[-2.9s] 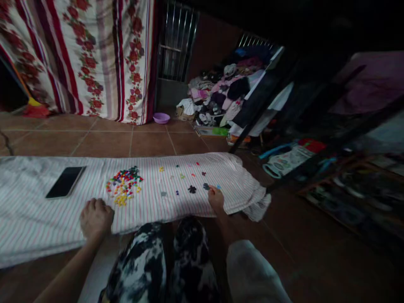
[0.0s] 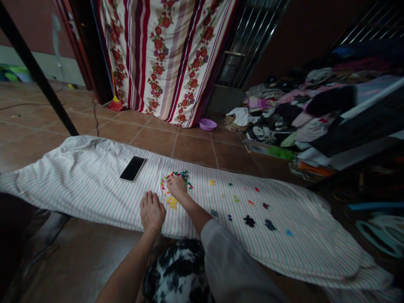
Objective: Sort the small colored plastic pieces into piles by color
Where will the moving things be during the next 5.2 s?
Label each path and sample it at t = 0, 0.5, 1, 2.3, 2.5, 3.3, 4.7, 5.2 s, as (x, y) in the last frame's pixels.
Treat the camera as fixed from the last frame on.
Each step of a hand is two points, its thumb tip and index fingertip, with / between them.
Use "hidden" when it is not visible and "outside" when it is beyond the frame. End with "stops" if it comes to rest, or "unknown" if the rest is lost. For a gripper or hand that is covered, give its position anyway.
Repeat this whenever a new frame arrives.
dark gray plastic piece: (168, 179) (183, 184) (216, 200) (275, 231) (276, 231) hidden hidden hidden
right hand: (169, 183)/(167, 182) (183, 188)/(182, 185) (220, 204)/(214, 198) (281, 238)/(275, 232) (283, 238)/(277, 232) (280, 247)/(276, 238) (163, 179)/(159, 179) (165, 180)/(161, 178)

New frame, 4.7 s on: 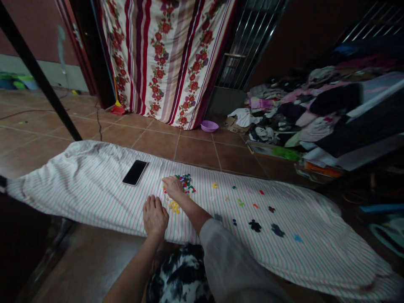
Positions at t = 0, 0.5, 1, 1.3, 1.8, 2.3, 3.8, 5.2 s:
light gray plastic piece: hidden (164, 180) (176, 197) (211, 205) (222, 215) (221, 216) hidden hidden
right hand: (165, 183)/(161, 183) (167, 184)/(163, 181) (179, 203)/(174, 197) (213, 217)/(210, 205) (223, 227)/(219, 214) (223, 226)/(220, 214) (196, 204)/(191, 201) (176, 185)/(174, 184)

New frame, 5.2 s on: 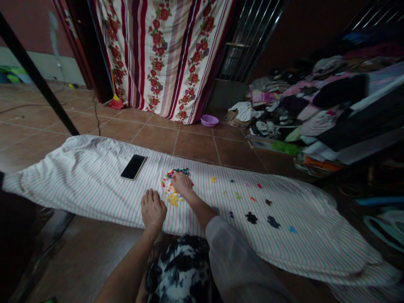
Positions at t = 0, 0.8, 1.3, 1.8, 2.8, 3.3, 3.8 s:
dark gray plastic piece: (172, 177) (198, 200) (258, 227) (279, 231) (277, 228) hidden hidden
right hand: (174, 179)/(172, 178) (198, 204)/(196, 201) (257, 230)/(251, 223) (286, 237)/(279, 229) (283, 233)/(277, 222) (282, 230)/(276, 222) (285, 233)/(281, 226)

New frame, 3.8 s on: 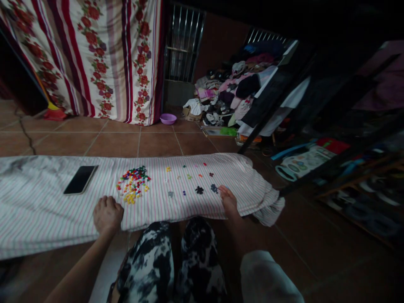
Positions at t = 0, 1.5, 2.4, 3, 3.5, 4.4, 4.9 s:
dark gray plastic piece: hidden hidden (126, 176) (137, 181) (179, 188) (216, 190) (216, 189)
right hand: (220, 192)/(219, 187) (131, 177)/(128, 178) (129, 178)/(126, 178) (138, 184)/(135, 183) (181, 191)/(178, 189) (220, 191)/(217, 189) (220, 193)/(216, 188)

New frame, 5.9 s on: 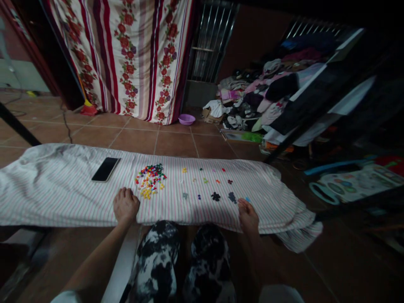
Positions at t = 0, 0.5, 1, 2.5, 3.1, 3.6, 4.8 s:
light blue plastic piece: hidden hidden hidden (167, 190) (249, 203) (249, 202) (246, 198)
right hand: (240, 204)/(239, 201) (195, 188)/(193, 186) (155, 191)/(152, 189) (169, 194)/(166, 191) (252, 205)/(248, 203) (251, 206)/(248, 201) (245, 199)/(241, 196)

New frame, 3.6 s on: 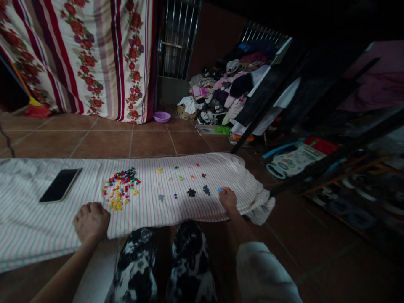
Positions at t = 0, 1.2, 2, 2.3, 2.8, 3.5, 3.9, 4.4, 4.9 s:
dark blue plastic piece: hidden hidden hidden hidden hidden hidden (128, 184) (136, 189) (177, 198)
right hand: (223, 194)/(220, 190) (217, 188)/(214, 186) (214, 180)/(214, 180) (181, 179)/(181, 179) (138, 191)/(133, 192) (131, 188)/(127, 188) (129, 187)/(126, 187) (138, 191)/(136, 189) (178, 200)/(177, 199)

